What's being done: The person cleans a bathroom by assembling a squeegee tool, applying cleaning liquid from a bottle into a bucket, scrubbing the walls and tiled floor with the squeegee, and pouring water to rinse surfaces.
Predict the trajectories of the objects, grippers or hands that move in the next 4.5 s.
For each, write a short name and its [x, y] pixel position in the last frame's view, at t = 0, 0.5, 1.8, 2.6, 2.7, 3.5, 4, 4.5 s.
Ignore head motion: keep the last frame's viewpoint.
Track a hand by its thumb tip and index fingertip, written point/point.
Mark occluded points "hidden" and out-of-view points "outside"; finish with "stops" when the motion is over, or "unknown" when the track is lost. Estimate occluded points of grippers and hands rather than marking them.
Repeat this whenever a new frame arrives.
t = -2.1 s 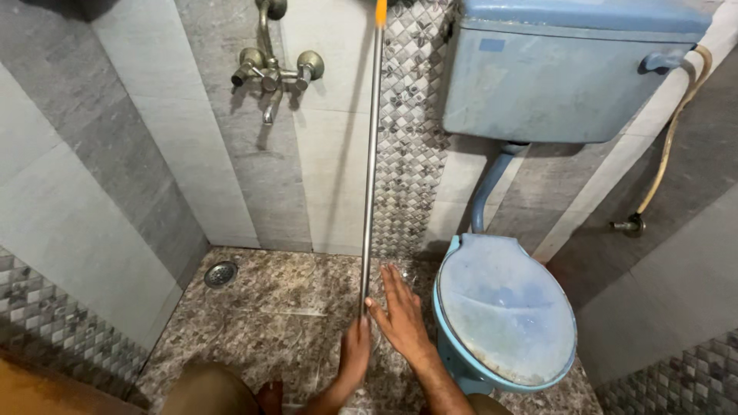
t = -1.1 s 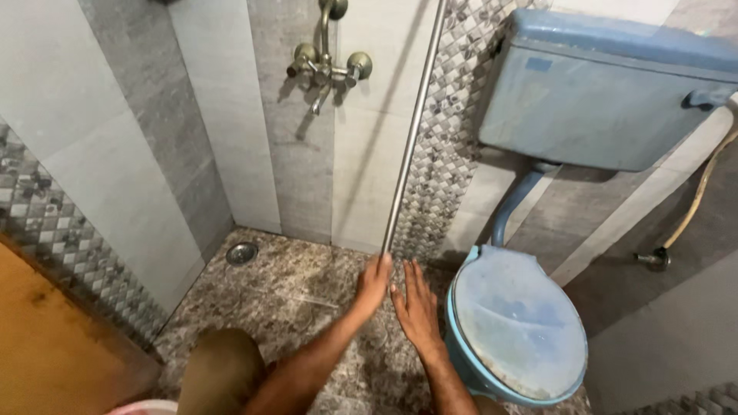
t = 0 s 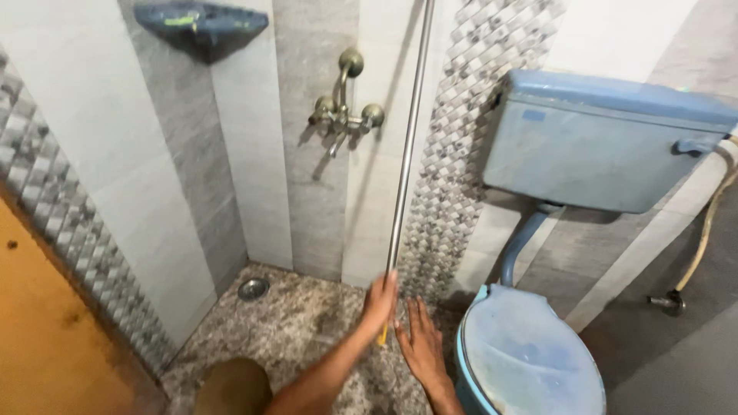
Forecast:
long-handled green and yellow squeegee brush: [411, 133] [411, 186] [413, 235] [404, 260] [397, 306] [399, 296] [370, 287] [371, 304]
left hand: [392, 277]/[395, 294] [394, 312]/[399, 324] [391, 369]/[393, 372] [393, 394]/[395, 407] outside outside [354, 411]/outside outside
right hand: [399, 326]/[412, 301] [405, 320]/[418, 296] [405, 327]/[417, 302] [395, 337]/[409, 308] [393, 341]/[408, 310] [380, 358]/[397, 321] [350, 378]/[365, 329] [354, 396]/[365, 345]

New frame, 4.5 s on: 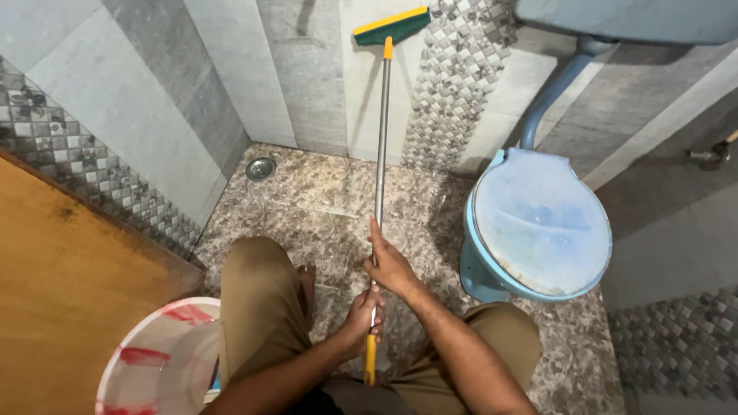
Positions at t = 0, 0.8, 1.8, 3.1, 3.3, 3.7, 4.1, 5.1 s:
long-handled green and yellow squeegee brush: [382, 173] [484, 210] [409, 127] [459, 0] [417, 2] outside outside [391, 16]
left hand: [375, 287]/[382, 303] [493, 343]/[495, 334] [421, 275]/[418, 253] [411, 178]/[411, 152] [383, 183]/[381, 161] [336, 117]/[342, 84] [295, 156]/[301, 135] [377, 205]/[373, 178]
right hand: [365, 260]/[375, 214] [474, 277]/[489, 242] [402, 211]/[416, 186] [388, 188]/[399, 153] [360, 184]/[374, 142] [318, 115]/[339, 55] [266, 155]/[281, 99] [353, 198]/[365, 154]

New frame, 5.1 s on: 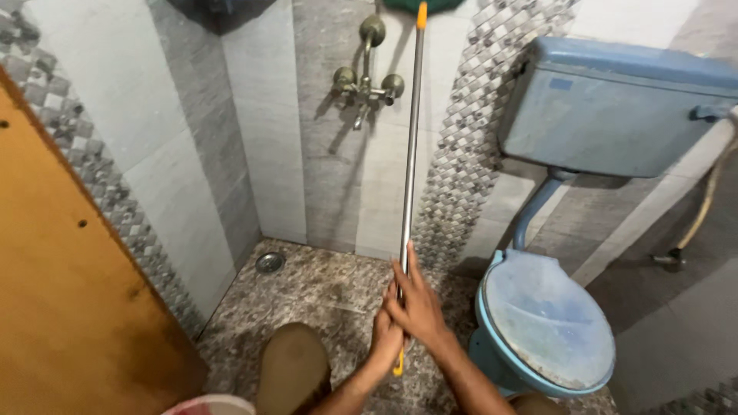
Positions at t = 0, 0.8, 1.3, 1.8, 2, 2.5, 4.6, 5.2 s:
long-handled green and yellow squeegee brush: [412, 161] [311, 185] [298, 204] [371, 279] [397, 286] [460, 308] [419, 354] [402, 341]
left hand: [402, 303]/[396, 279] [332, 298]/[338, 293] [331, 299]/[340, 300] [406, 388]/[414, 390] [436, 410]/[437, 401] outside/[491, 413] [404, 414]/[412, 409] [399, 391]/[380, 361]
right hand: [385, 295]/[394, 258] [312, 300]/[320, 264] [314, 303]/[316, 276] [396, 383]/[386, 370] [426, 403]/[416, 392] outside/[484, 377] unknown

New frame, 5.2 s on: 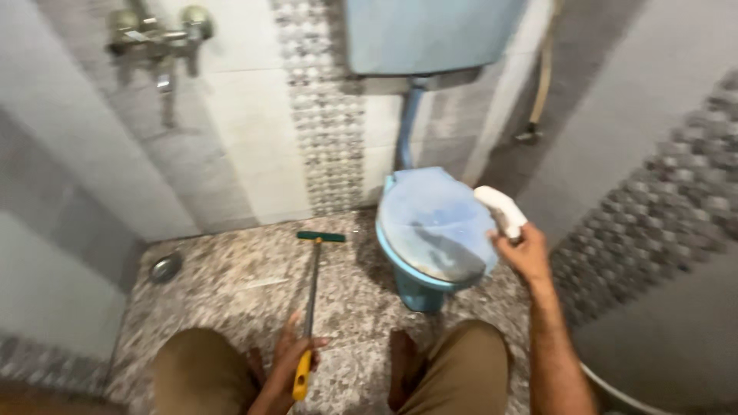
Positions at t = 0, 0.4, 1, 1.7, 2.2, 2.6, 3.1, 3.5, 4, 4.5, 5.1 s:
long-handled green and yellow squeegee brush: [314, 294] [292, 275] [285, 276] [273, 274] [274, 284] [236, 265] [227, 251] [222, 241] [200, 231] [233, 225] [236, 241]
white handheld sprayer with hose: [503, 212] [369, 269] [366, 323] [359, 362] [366, 356] [360, 360] [356, 364] [356, 368] [353, 359] stops
left hand: [319, 342]/[299, 319] [326, 298]/[333, 295] [325, 300]/[322, 291] [292, 286]/[289, 279] [304, 303]/[307, 307] [313, 323]/[305, 327] [284, 313]/[288, 323] [286, 307]/[290, 317] [268, 298]/[269, 299] [285, 268]/[296, 272] [276, 277]/[257, 268]
right hand: [495, 236]/[501, 224] [380, 275]/[384, 284] [373, 339]/[368, 328] [370, 380]/[362, 354] [377, 374]/[367, 350] [375, 378]/[364, 345] [368, 375]/[363, 348] [369, 377]/[364, 351] [366, 369]/[357, 344] stops

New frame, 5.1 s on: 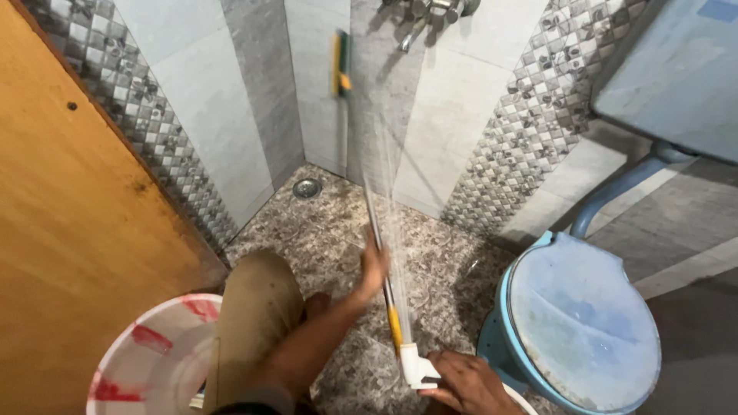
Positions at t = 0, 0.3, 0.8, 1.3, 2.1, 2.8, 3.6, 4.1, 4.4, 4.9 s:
long-handled green and yellow squeegee brush: [369, 196] [366, 178] [364, 140] [370, 143] [391, 239] [443, 257] [468, 163] [443, 230] [470, 159] [479, 254]
white handheld sprayer with hose: [419, 370] [414, 369] [409, 360] [410, 358] [417, 374] [466, 359] [469, 348] [471, 343] [481, 337] [534, 321]
left hand: [383, 247]/[371, 229] [380, 227]/[367, 207] [372, 206]/[363, 182] [377, 219]/[362, 187] [386, 287]/[396, 280] [416, 340]/[413, 306] [434, 232]/[429, 213] [401, 290]/[398, 275] [434, 232]/[427, 216] [421, 319]/[420, 301]
right hand: [426, 393]/[429, 362] [424, 392]/[427, 358] [420, 381]/[426, 351] [416, 377]/[425, 348] [423, 398]/[438, 379] [466, 383]/[479, 357] [467, 371]/[483, 341] [469, 369]/[489, 337] [474, 360]/[494, 331] [518, 333]/[540, 326]

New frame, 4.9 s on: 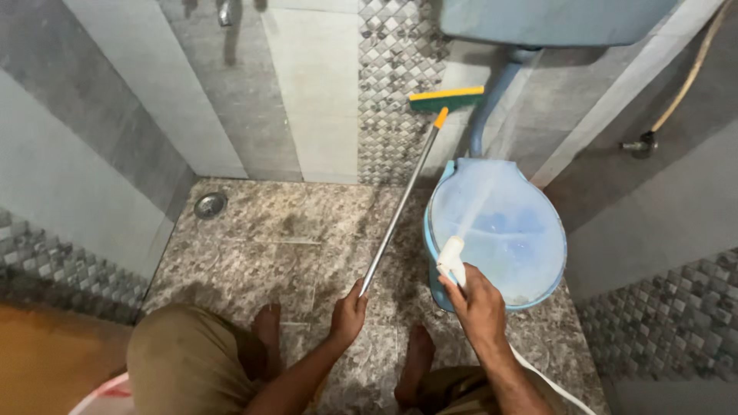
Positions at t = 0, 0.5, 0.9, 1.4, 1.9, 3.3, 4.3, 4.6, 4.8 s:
long-handled green and yellow squeegee brush: [398, 213] [433, 227] [420, 225] [364, 193] [376, 186] [294, 173] [312, 172] [286, 175] [278, 179]
white handheld sprayer with hose: [452, 262] [475, 258] [454, 295] [454, 295] [454, 295] [364, 392] [384, 348] [358, 370] [379, 347]
left hand: [366, 296]/[361, 279] [376, 308]/[374, 286] [364, 318]/[360, 297] [341, 313]/[330, 292] [341, 303]/[335, 282] [307, 300]/[293, 283] [315, 301]/[303, 282] [303, 298]/[289, 281] [303, 297]/[287, 280]
right hand: [443, 279]/[459, 264] [463, 275]/[484, 257] [442, 314]/[462, 287] [439, 315]/[462, 289] [444, 317]/[462, 294] [378, 403]/[375, 368] [384, 363]/[393, 334] [371, 387]/[374, 350] [382, 362]/[389, 335]

